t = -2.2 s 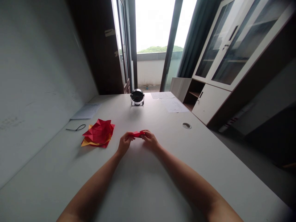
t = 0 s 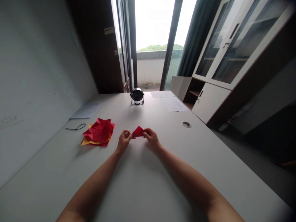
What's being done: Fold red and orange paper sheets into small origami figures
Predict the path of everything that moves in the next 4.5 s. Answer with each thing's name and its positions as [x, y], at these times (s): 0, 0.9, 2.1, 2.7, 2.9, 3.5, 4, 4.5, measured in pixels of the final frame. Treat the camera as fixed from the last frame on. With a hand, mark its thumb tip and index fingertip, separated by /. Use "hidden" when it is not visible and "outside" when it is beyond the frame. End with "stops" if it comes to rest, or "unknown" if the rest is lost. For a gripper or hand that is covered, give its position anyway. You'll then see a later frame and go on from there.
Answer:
small red folded origami paper: [138, 132] [136, 143] [134, 138] [139, 138] [138, 139] [135, 139] [135, 140] [137, 137]
left hand: [133, 134]/[131, 133] [136, 137]/[137, 137] [130, 131]/[131, 133] [135, 134]/[135, 135] [135, 134]/[136, 135] [132, 133]/[132, 133] [133, 134]/[131, 132] [135, 136]/[134, 135]
right hand: [143, 132]/[143, 132] [139, 138]/[141, 140] [138, 139]/[138, 141] [142, 135]/[139, 136] [143, 136]/[138, 136] [141, 138]/[137, 137] [139, 141]/[136, 140] [141, 137]/[138, 135]

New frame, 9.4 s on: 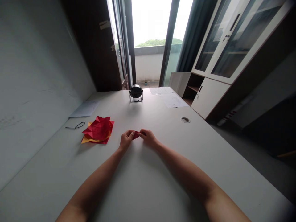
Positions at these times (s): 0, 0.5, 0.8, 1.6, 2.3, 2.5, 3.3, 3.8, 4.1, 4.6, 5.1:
left hand: [135, 132]/[136, 133] [132, 130]/[133, 133] [133, 131]/[134, 134] [136, 132]/[137, 134] [135, 132]/[135, 132] [135, 132]/[136, 132] [131, 130]/[132, 131] [126, 129]/[126, 130] [129, 130]/[129, 131] [135, 133]/[135, 133] [136, 134]/[135, 134]
right hand: [138, 134]/[141, 137] [138, 134]/[137, 134] [138, 134]/[137, 134] [141, 132]/[138, 132] [140, 132]/[139, 131] [138, 134]/[138, 136] [141, 131]/[141, 132] [143, 133]/[143, 133] [137, 137]/[137, 132] [137, 134]/[140, 138] [137, 136]/[139, 138]

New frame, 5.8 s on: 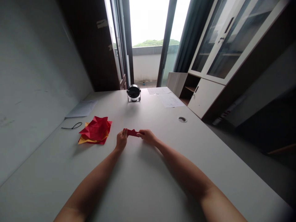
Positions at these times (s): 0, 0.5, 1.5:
small red folded origami paper: [132, 133] [156, 120] [174, 118]
left hand: [127, 129]/[130, 135] [124, 129]/[126, 133] [110, 128]/[104, 123]
right hand: [138, 134]/[140, 137] [160, 122]/[160, 125] [173, 121]/[172, 121]

